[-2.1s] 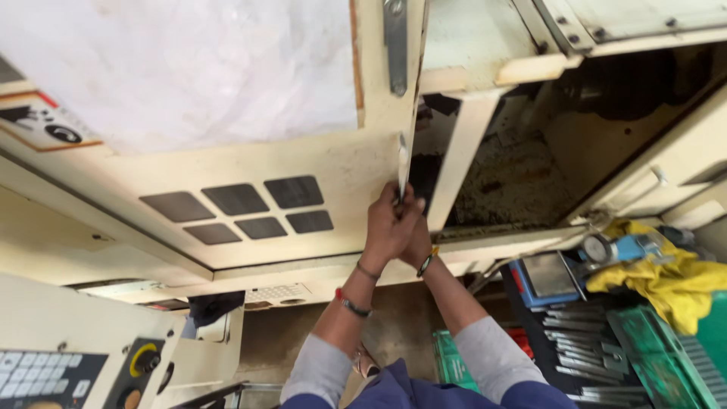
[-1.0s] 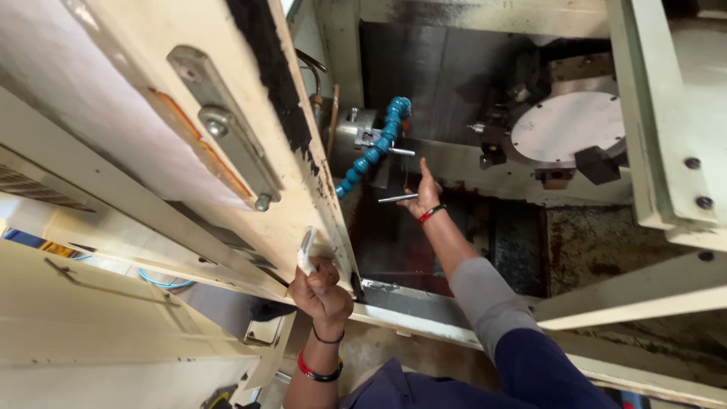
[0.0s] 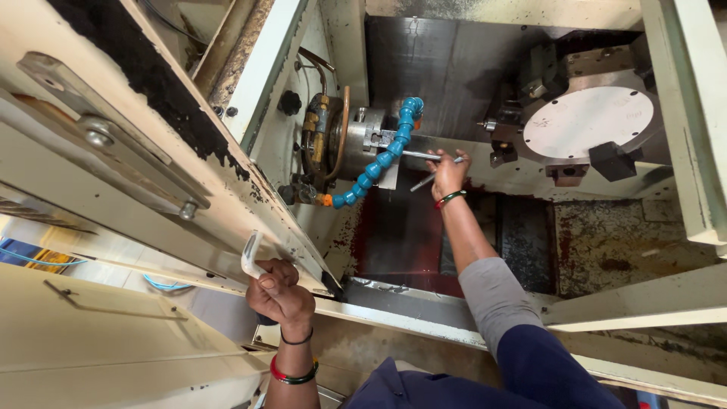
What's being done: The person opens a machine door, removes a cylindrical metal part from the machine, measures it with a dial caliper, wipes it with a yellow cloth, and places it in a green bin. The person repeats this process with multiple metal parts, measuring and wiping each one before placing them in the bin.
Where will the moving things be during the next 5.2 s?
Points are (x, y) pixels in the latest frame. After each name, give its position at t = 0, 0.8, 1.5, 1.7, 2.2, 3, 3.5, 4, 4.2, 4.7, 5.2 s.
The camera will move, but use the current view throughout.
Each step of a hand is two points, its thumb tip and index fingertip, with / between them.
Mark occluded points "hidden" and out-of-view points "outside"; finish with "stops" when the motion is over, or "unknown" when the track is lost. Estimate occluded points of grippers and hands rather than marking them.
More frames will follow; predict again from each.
cream sliding machine door: (148, 193) (165, 220) (164, 204) (166, 203) (175, 209) (231, 366) outside outside outside outside outside
steel rod: (423, 183) (415, 156) (413, 153) (413, 152) (413, 153) (407, 192) (407, 192) hidden hidden hidden hidden
machined steel rod: (425, 156) (395, 185) (404, 198) (405, 198) (409, 204) hidden hidden hidden outside outside outside
left hand: (266, 285)/(279, 280) (268, 266)/(285, 260) (269, 273)/(284, 275) (272, 276)/(284, 277) (273, 269)/(291, 265) (286, 230)/(284, 203) (375, 241)/(380, 231) (467, 262)/(460, 239) (511, 279)/(503, 278) (626, 312)/(599, 312) (667, 365)/(633, 306)
right hand: (443, 147)/(461, 139) (412, 133)/(437, 129) (409, 160)/(425, 136) (410, 159)/(424, 135) (407, 164)/(424, 140) outside outside outside/(336, 395) (481, 406)/(474, 391) outside outside

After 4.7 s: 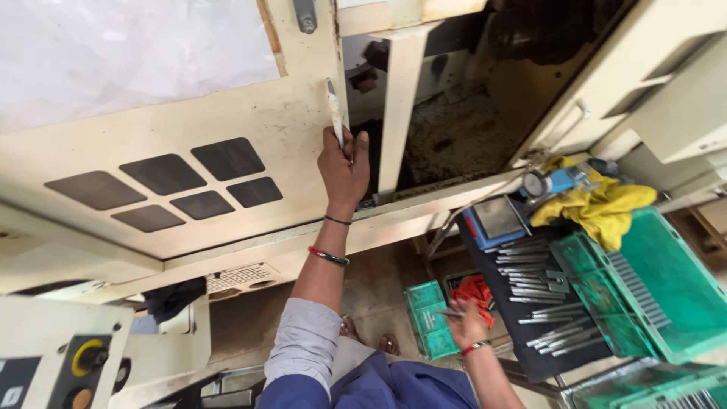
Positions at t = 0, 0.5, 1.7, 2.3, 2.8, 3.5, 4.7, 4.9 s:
cream sliding machine door: (182, 131) (233, 114) (220, 128) stops
machined steel rod: (450, 314) (418, 289) (465, 277) (459, 279) (440, 250) (420, 258) (465, 274) (467, 277)
square slotted metal gauge: (557, 281) (557, 281) (562, 279) (558, 277) (461, 252) (442, 276) (463, 283) (466, 285)
small metal gauge plate: hidden hidden hidden hidden (463, 275) (448, 301) hidden hidden
left hand: (364, 134)/(350, 142) (405, 160)/(370, 130) (458, 284)/(460, 274) (456, 287)/(456, 277) (459, 262)/(443, 259) (438, 265)/(426, 264) (450, 286)/(456, 269) (454, 289)/(457, 272)
right hand: (476, 286)/(456, 287) (433, 273)/(426, 273) (543, 272)/(576, 272) (536, 263)/(565, 261) (474, 253)/(457, 252) (451, 263)/(432, 268) (468, 264)/(457, 274) (468, 267)/(460, 278)

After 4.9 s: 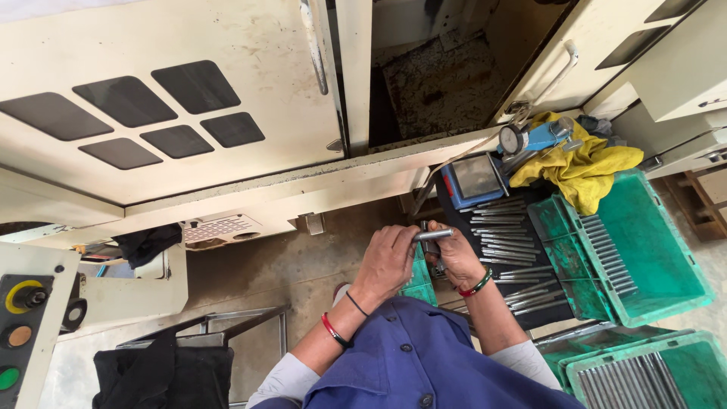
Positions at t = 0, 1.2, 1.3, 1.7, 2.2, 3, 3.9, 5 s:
machined steel rod: (431, 235) (424, 246) (427, 249) (422, 238) (425, 247) (440, 276) (442, 284) (383, 211)
square slotted metal gauge: (429, 243) (426, 243) (427, 244) (422, 238) (422, 243) (427, 275) (425, 280) (414, 216)
left hand: (413, 247)/(416, 230) (415, 256)/(418, 252) (419, 263)/(418, 260) (419, 235)/(413, 237) (416, 262)/(415, 259) (450, 292)/(422, 297) (447, 299)/(434, 301) (406, 222)/(388, 227)
right hand: (434, 225)/(426, 236) (423, 226)/(420, 240) (420, 232)/(422, 245) (426, 222)/(416, 233) (420, 226)/(420, 244) (416, 258)/(424, 267) (415, 273)/(420, 275) (452, 213)/(443, 210)

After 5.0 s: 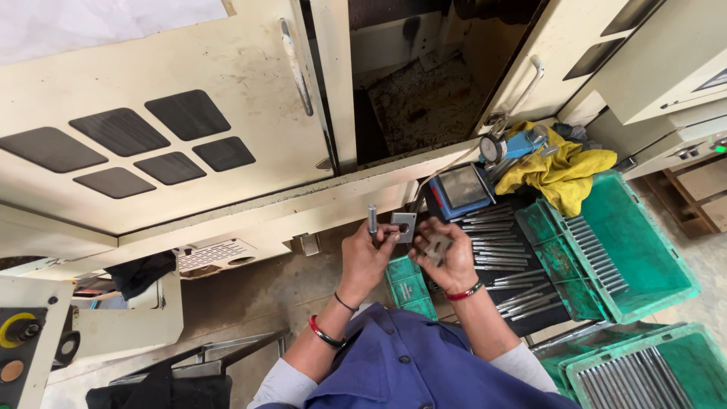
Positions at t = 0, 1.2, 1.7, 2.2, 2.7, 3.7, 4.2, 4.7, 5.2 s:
machined steel rod: (373, 224) (421, 248) (402, 261) (395, 260) (405, 304) (387, 254) (404, 240) (454, 213) (467, 189)
square slotted metal gauge: (403, 227) (431, 280) hidden hidden hidden (518, 277) (542, 277) stops
small metal gauge plate: (436, 247) (421, 252) (399, 261) (392, 260) (402, 303) (509, 275) (514, 280) stops
left hand: (395, 233)/(379, 239) (408, 261)/(408, 244) (394, 267)/(390, 260) (384, 270)/(378, 263) (406, 325)/(387, 313) (393, 267)/(378, 271) (403, 252)/(405, 244) (449, 220)/(452, 215) (461, 193)/(465, 192)
right hand: (440, 222)/(431, 220) (429, 227)/(414, 251) (396, 236)/(392, 263) (400, 231)/(384, 267) (407, 282)/(398, 290) (535, 265)/(532, 263) (460, 248)/(458, 245) (461, 209)/(463, 200) (463, 183)/(472, 180)

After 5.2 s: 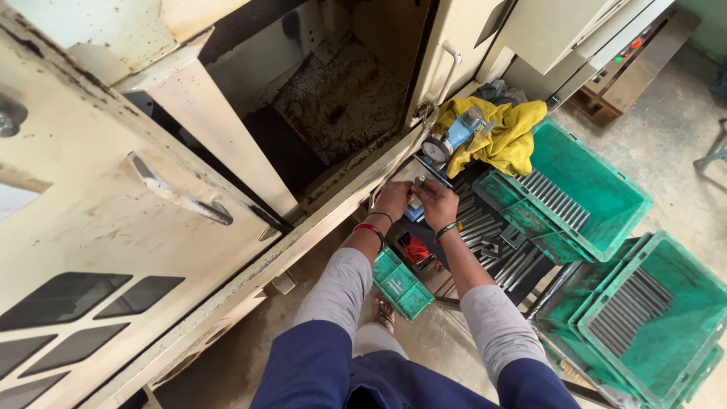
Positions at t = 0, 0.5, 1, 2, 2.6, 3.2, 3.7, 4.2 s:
machined steel rod: (417, 185) (417, 188) (417, 188) (421, 179) (422, 177) (426, 183) (583, 206) (572, 200)
left hand: (412, 190)/(415, 188) (415, 193)/(415, 190) (414, 194)/(416, 187) (418, 184)/(421, 177) (422, 180)/(423, 174) (423, 190)/(430, 182) (562, 196)/(566, 194) (530, 174)/(535, 163)
right hand: (412, 182)/(418, 174) (411, 190)/(417, 181) (413, 190)/(416, 181) (419, 179)/(425, 172) (419, 177)/(425, 171) (421, 187)/(423, 182) (564, 200)/(575, 196) (550, 197)/(563, 203)

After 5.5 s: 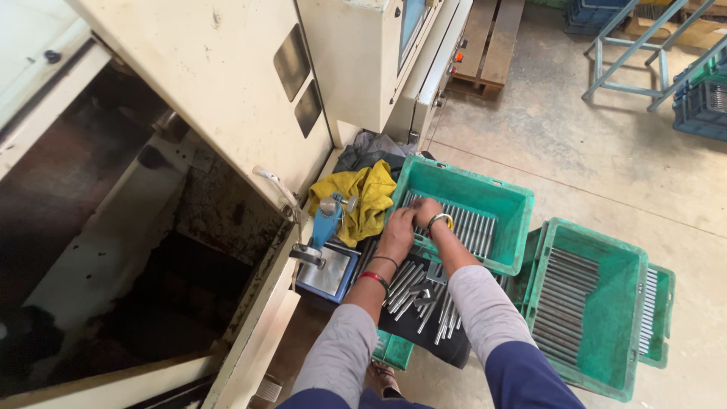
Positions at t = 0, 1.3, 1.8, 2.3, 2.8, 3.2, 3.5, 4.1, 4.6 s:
yellow cloth: (358, 199) (358, 199) (358, 199) (358, 199) (358, 199) (362, 216) (350, 382) outside outside
steel rod: hidden hidden hidden hidden (383, 230) (371, 264) (361, 293) (337, 366) hidden
left hand: (410, 217)/(418, 207) outside outside outside outside (250, 393)/(214, 389) (320, 364)/(329, 334) outside outside
right hand: (401, 199)/(401, 194) (356, 332)/(355, 320) (388, 281)/(427, 261) (391, 271)/(419, 252) (359, 235)/(378, 219) (353, 237)/(369, 237) outside/(353, 394) (322, 365)/(292, 350) outside

